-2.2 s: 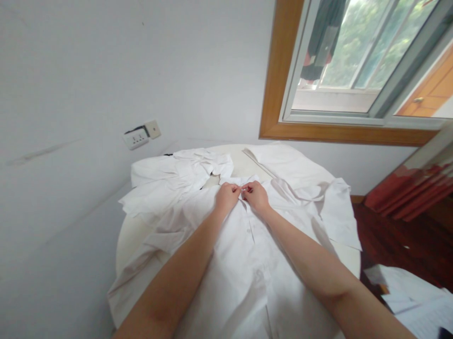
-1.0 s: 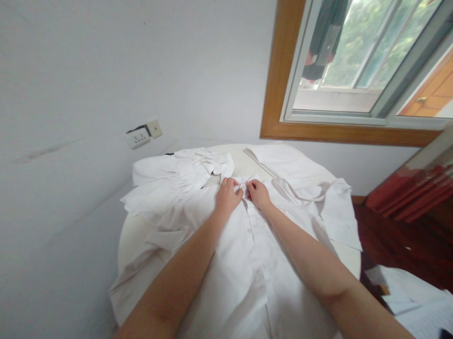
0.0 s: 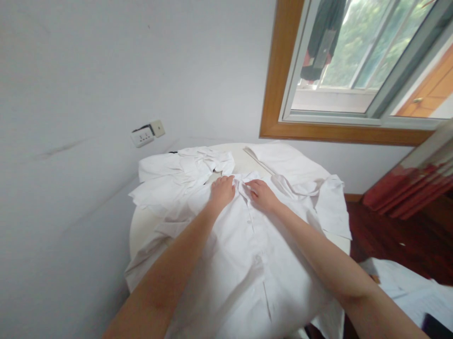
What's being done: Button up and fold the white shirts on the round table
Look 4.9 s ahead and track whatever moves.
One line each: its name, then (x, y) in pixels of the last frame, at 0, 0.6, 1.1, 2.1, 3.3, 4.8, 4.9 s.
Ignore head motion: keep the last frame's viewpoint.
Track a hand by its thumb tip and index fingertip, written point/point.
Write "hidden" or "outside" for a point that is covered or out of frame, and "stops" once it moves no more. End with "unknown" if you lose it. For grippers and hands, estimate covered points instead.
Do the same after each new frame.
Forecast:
left hand: (234, 186)/(235, 179) (244, 201)/(247, 198) (244, 201)/(243, 200) (245, 200)/(243, 199) (244, 196)/(242, 196) (245, 201)/(246, 202) (245, 199)/(245, 200)
right hand: (250, 191)/(244, 186) (251, 199)/(252, 202) (253, 196)/(252, 200) (247, 200)/(246, 200) (246, 203)/(242, 200) (250, 200)/(250, 203) (250, 198)/(251, 201)

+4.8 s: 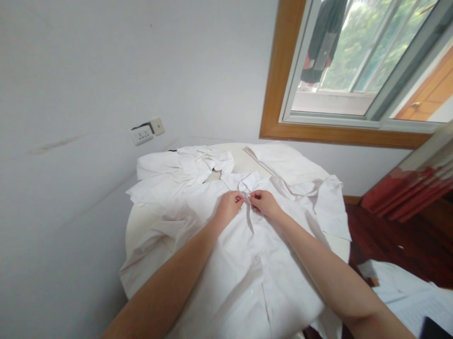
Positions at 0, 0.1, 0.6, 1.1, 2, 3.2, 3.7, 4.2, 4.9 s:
left hand: (245, 201)/(245, 201) (244, 198)/(244, 200) (245, 196)/(242, 198) (242, 198)/(242, 198) (244, 199)/(243, 198) (243, 199)/(242, 198) (245, 196)/(241, 196) stops

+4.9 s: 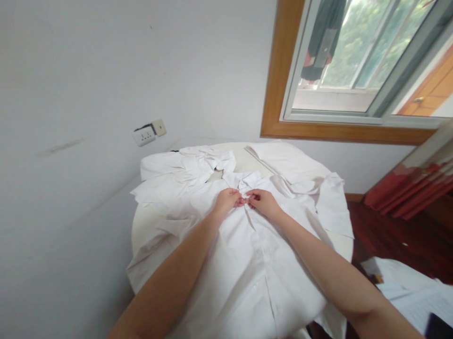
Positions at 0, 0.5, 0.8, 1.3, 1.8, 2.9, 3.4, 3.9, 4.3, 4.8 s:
left hand: (242, 195)/(241, 193) (243, 197)/(242, 194) (246, 197)/(243, 195) (242, 197)/(242, 193) (236, 197)/(238, 188) (238, 189)/(237, 181) (233, 186)/(232, 177) (230, 183)/(230, 175) (235, 188)/(236, 180) (238, 195)/(237, 184)
right hand: (249, 200)/(245, 196) (246, 192)/(247, 199) (247, 193)/(250, 200) (251, 192)/(249, 196) (252, 209)/(251, 197) (246, 189)/(246, 180) (242, 194)/(242, 183) (240, 195)/(242, 183) (246, 187)/(247, 180) (255, 197)/(254, 189)

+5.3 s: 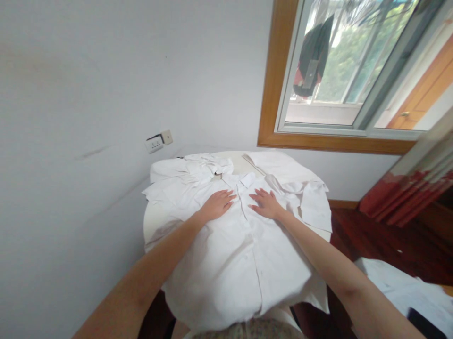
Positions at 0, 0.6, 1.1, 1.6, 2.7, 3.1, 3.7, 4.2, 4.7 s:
left hand: (232, 204)/(237, 198) (239, 212)/(242, 209) (244, 213)/(243, 212) (245, 213)/(242, 212) (241, 211)/(240, 212) (240, 211)/(240, 214) unknown
right hand: (251, 206)/(251, 196) (246, 214)/(246, 212) (252, 211)/(250, 213) (249, 210)/(249, 213) (246, 216)/(244, 215) (244, 213)/(244, 217) (246, 212)/(243, 212) stops

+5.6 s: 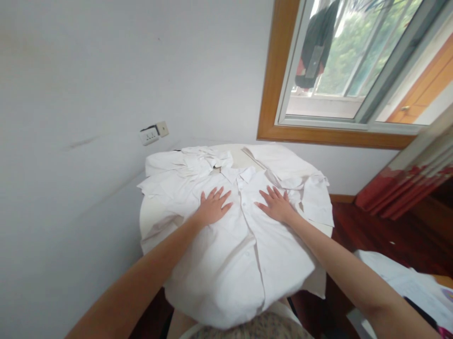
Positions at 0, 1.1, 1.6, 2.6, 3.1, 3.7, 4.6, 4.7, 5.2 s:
left hand: (230, 205)/(231, 193) (232, 205)/(236, 200) (234, 189)/(231, 180) (234, 207)/(233, 195) (232, 226)/(234, 210) (237, 218)/(238, 215) (240, 217)/(243, 217) stops
right hand: (257, 205)/(260, 192) (244, 193)/(245, 184) (238, 190)/(241, 181) (247, 198)/(247, 187) (263, 213)/(262, 200) (257, 209)/(255, 202) (246, 220)/(248, 219) (247, 221)/(248, 220) (252, 216)/(250, 216)

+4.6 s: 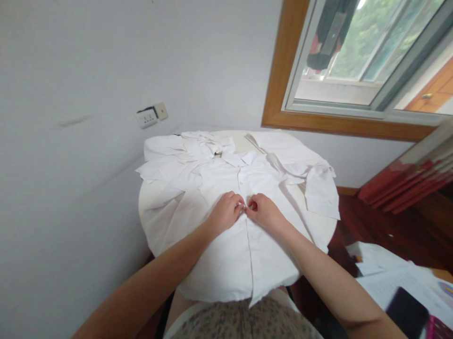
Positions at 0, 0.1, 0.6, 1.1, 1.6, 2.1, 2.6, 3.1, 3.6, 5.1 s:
left hand: (241, 206)/(244, 206) (241, 207)/(244, 206) (242, 207)/(241, 207) (242, 206)/(241, 210) (242, 204)/(241, 209) (241, 205)/(241, 210) (241, 202)/(239, 211) (239, 201)/(238, 210) (241, 201)/(239, 209) (242, 228)/(241, 227)
right hand: (247, 209)/(249, 208) (247, 209)/(249, 209) (253, 205)/(251, 205) (247, 207)/(247, 206) (249, 208)/(246, 207) (246, 203)/(246, 208) (246, 207)/(244, 206) (244, 207)/(246, 210) (244, 200)/(245, 207) (252, 239)/(255, 237)

